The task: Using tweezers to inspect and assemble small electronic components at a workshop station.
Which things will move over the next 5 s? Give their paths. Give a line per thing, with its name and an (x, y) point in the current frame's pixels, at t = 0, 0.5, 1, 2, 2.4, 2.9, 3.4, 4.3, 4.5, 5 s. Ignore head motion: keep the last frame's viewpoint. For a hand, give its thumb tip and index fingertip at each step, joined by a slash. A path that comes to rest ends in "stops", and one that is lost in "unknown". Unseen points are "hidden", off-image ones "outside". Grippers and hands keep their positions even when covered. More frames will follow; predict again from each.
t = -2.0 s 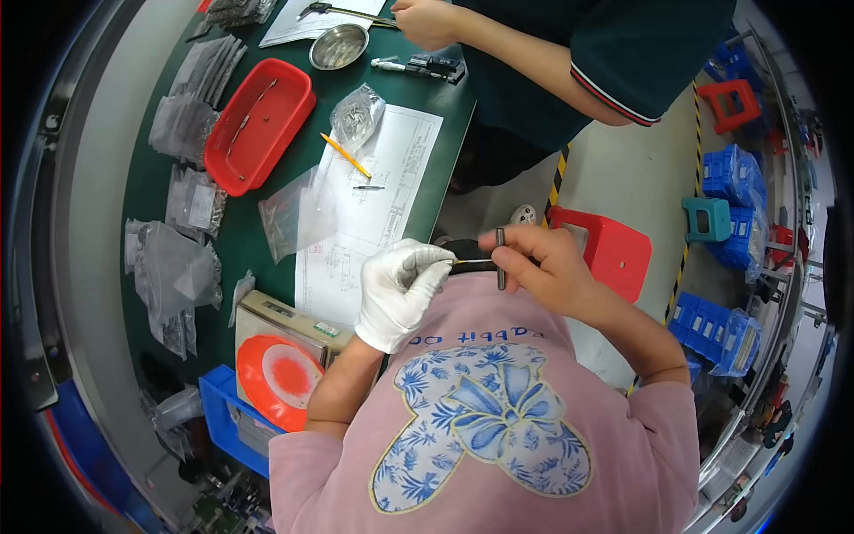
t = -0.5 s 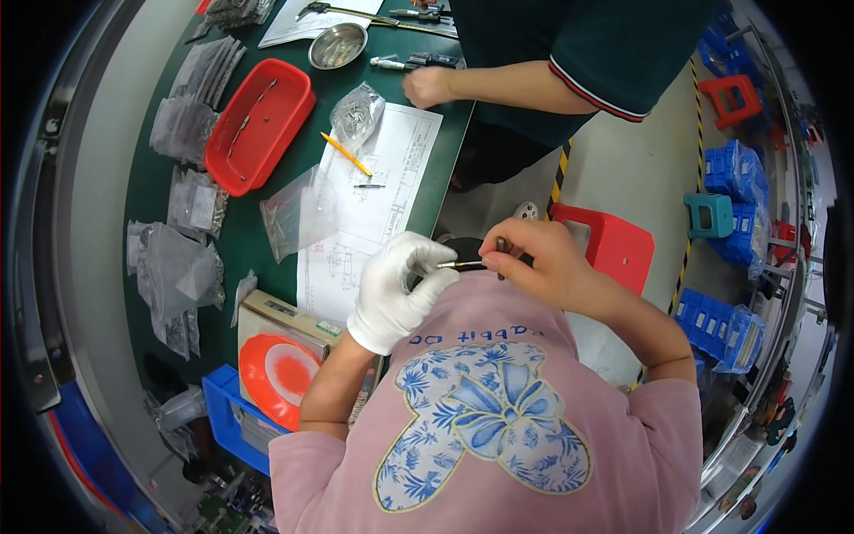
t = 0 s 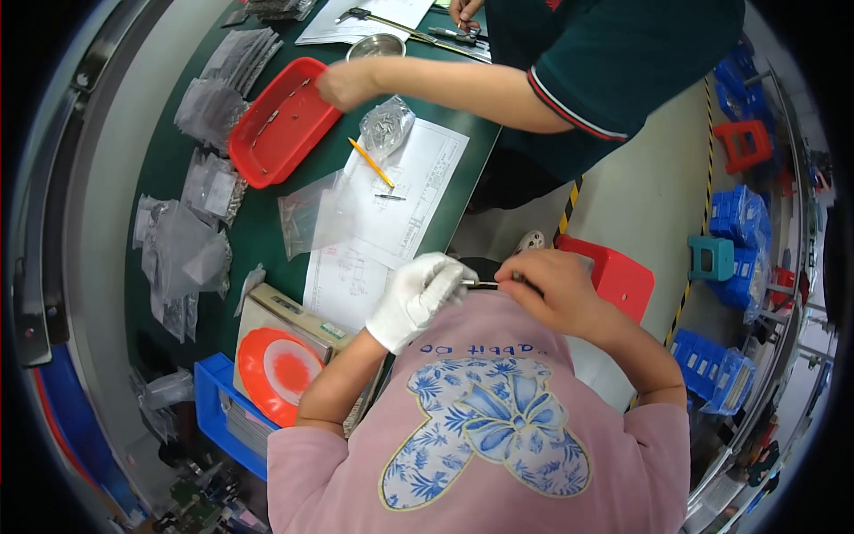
T-handle metal tool with thin shaft: (499, 284) (489, 284) (480, 284) (504, 283) (499, 285) (502, 276) (510, 283) (494, 276) (499, 264) (494, 259)
small silver metal part: (467, 284) (463, 283) (459, 281) (457, 283) (456, 278) (453, 271) (465, 285) hidden hidden hidden
left hand: (460, 273)/(462, 283) (468, 281)/(469, 289) (457, 271)/(459, 288) (455, 281)/(451, 290) (454, 280)/(448, 289) (445, 262)/(446, 284) (459, 277)/(455, 298) (442, 265)/(449, 299) (455, 273)/(456, 278) (446, 261)/(449, 272)
right hand: (509, 285)/(507, 278) (508, 280)/(507, 275) (499, 287)/(499, 280) (496, 266)/(486, 275) (492, 278)/(485, 298) (496, 296)/(493, 283) (503, 292)/(501, 285) (482, 280)/(481, 278) (491, 270)/(490, 269) (487, 263)/(488, 265)

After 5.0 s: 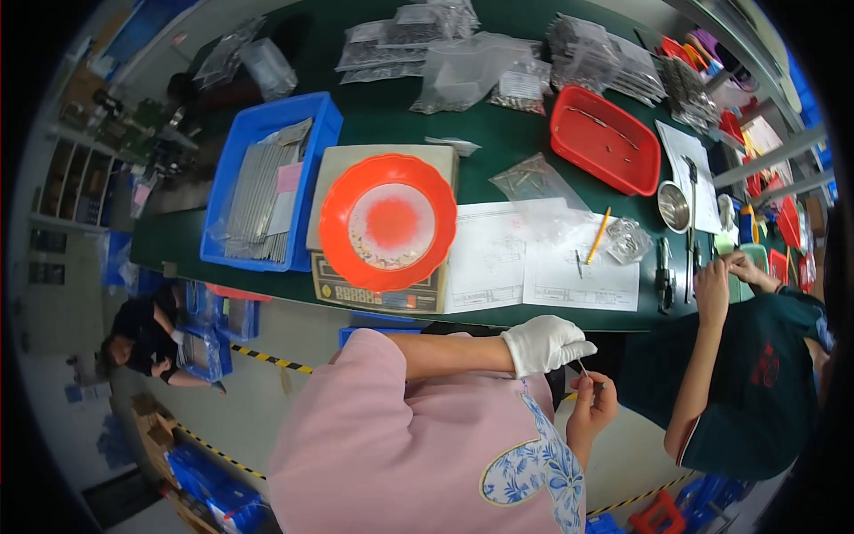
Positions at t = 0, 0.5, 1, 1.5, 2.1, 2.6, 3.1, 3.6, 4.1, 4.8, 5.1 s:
T-handle metal tool with thin shaft: (591, 380) (584, 357) (585, 376) (583, 391) (592, 389) (586, 381) (585, 378) (586, 375) (590, 384) stops
short dark steel rod: hidden hidden hidden hidden hidden hidden hidden hidden hidden (544, 253) (557, 195)
left hand: (587, 349)/(570, 351) (566, 330)/(550, 340) (570, 343)/(556, 353) (581, 344)/(563, 358) (594, 348)/(573, 361) (586, 337)/(567, 350) (575, 343)/(562, 346) (578, 337)/(563, 346) (547, 269)/(540, 264) (556, 237)/(549, 234) (569, 200)/(564, 195)
right hand: (587, 377)/(582, 378) (583, 357)/(579, 357) (578, 373)/(579, 371) (580, 385)/(580, 384) (588, 385)/(588, 384) (582, 379)/(583, 378) (580, 378)/(582, 376) (581, 375)/(584, 375) (585, 380)/(589, 380) (587, 387)/(588, 386) (585, 387)/(586, 386)

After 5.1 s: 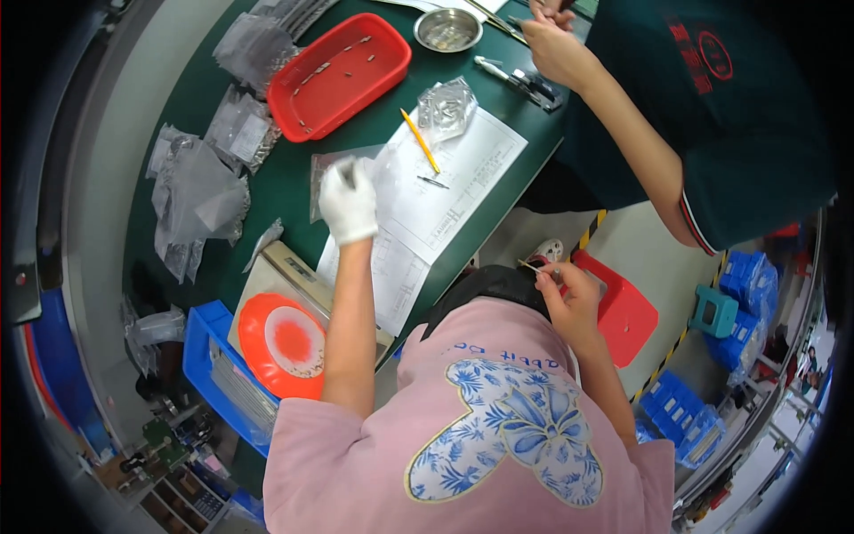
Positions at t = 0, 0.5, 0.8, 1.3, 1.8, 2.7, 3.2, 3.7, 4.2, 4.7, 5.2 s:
T-handle metal tool with thin shaft: (550, 274) (568, 288) (580, 305) (567, 297) (563, 289) (558, 294) (549, 290) (542, 303) (550, 302) (536, 305) (533, 296)
small silver metal part: hidden hidden hidden hidden (512, 265) (513, 277) (503, 269) (500, 278) (495, 285) (496, 284) (493, 291)
short dark steel rod: (347, 175) hidden hidden hidden hidden hidden hidden hidden hidden hidden (452, 298)
left hand: (358, 165)/(352, 166) (420, 112)/(418, 104) (444, 118)/(441, 118) (435, 115)/(432, 115) (502, 266)/(509, 250) (506, 279)/(515, 266) (495, 273)/(501, 262) (494, 283)/(499, 269) (487, 285)/(491, 275) (488, 285)/(491, 273) (484, 291)/(492, 286)
right hand: (544, 277)/(544, 274) (562, 287)/(562, 286) (572, 301)/(574, 300) (561, 295)/(562, 294) (555, 291)/(563, 288) (554, 295)/(558, 297) (557, 303)/(545, 262) (535, 309)/(539, 297) (540, 308)/(545, 303) (534, 303)/(538, 299) (520, 288)/(515, 298)

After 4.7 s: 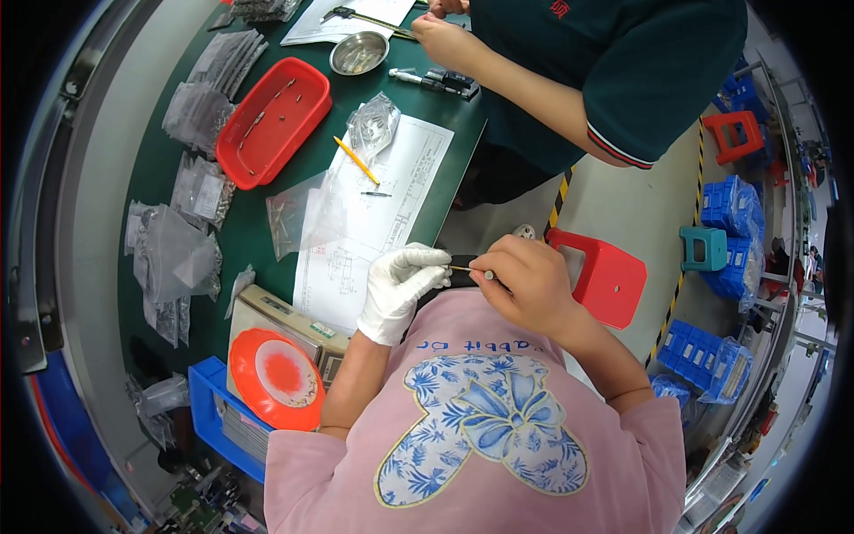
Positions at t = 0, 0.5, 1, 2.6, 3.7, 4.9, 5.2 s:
T-handle metal tool with thin shaft: (486, 274) (488, 270) (477, 261) (482, 267) (481, 274) (472, 271) (465, 276)
small silver metal part: (446, 267) (444, 274) (431, 267) (426, 274) (441, 272) (431, 266) (427, 269)
left hand: (437, 270)/(439, 258) (436, 277)/(440, 269) (422, 271)/(427, 258) (429, 275)/(432, 262) (428, 271)/(437, 264) (421, 272)/(422, 259) (417, 272)/(418, 263)
right hand: (483, 273)/(485, 267) (472, 265)/(471, 278) (471, 273)/(471, 235) (474, 279)/(468, 244) (480, 278)/(473, 258) (481, 277)/(465, 253) (475, 280)/(466, 266)

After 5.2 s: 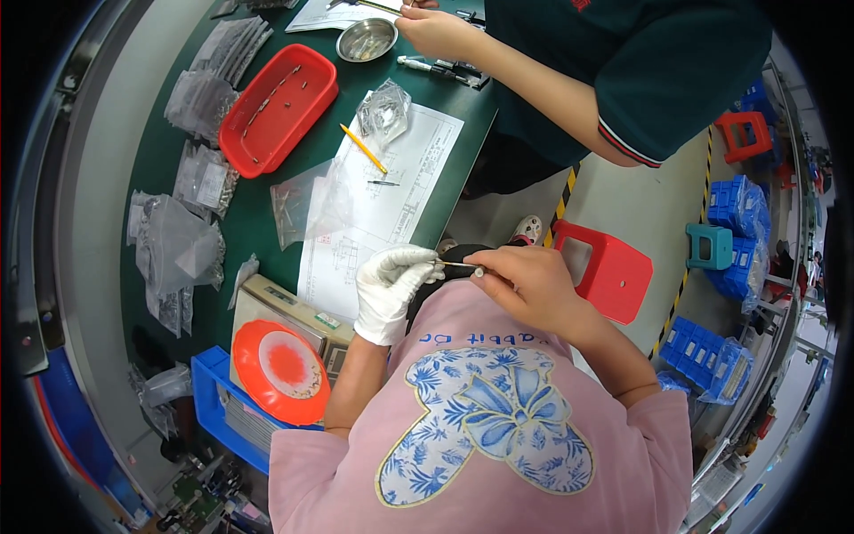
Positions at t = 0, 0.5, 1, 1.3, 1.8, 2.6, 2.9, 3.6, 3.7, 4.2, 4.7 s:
T-handle metal tool with thin shaft: (475, 270) (478, 268) (486, 270) (493, 261) (490, 259) (519, 270) (562, 284) (577, 321) (579, 324) (588, 339) (531, 305)
small silver metal part: (436, 262) (438, 259) (436, 267) (449, 271) (448, 270) hidden hidden hidden hidden (566, 325) (497, 296)
left hand: (426, 265)/(427, 255) (425, 251)/(441, 260) (429, 258)/(437, 277) (441, 266)/(440, 271) (437, 265)/(438, 269) (481, 240)/(465, 249) (561, 267)/(540, 261) (550, 292)/(534, 301) (553, 305)/(535, 319) (564, 316)/(552, 330) (492, 293)/(488, 309)
right hand: (485, 274)/(476, 260) (482, 274)/(484, 267) (489, 272)/(494, 270) (492, 277)/(506, 281) (486, 275)/(499, 282) (520, 277)/(531, 275) (562, 277)/(551, 292) (576, 330)/(580, 326) (569, 341)/(579, 336) (587, 342)/(589, 342) (536, 296)/(538, 302)

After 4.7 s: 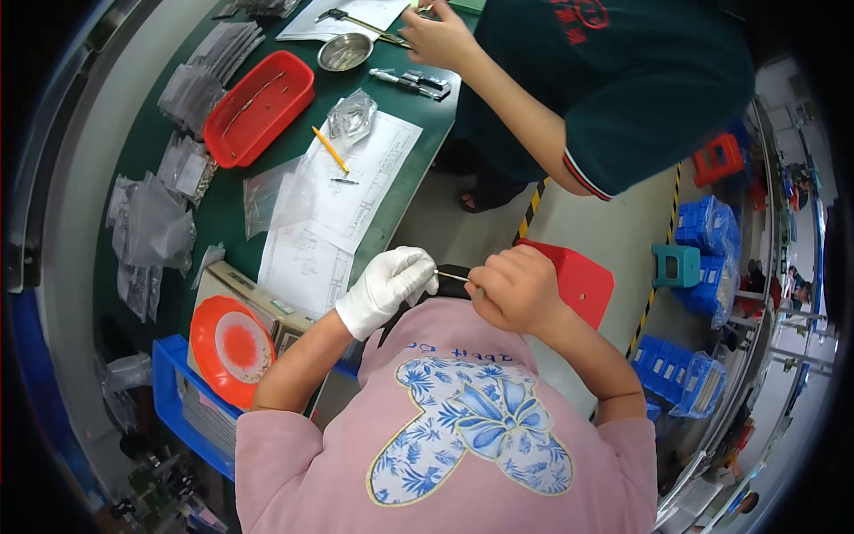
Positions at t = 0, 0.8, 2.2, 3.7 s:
T-handle metal tool with thin shaft: (470, 283) (446, 244) (416, 239) (428, 257)
small silver metal part: (436, 272) (404, 246) (381, 244) hidden
left hand: (431, 268)/(427, 285) (396, 236)/(392, 255) (369, 214)/(372, 269) (399, 232)/(389, 265)
right hand: (474, 273)/(477, 281) (438, 254)/(445, 257) (429, 240)/(427, 227) (430, 260)/(448, 256)

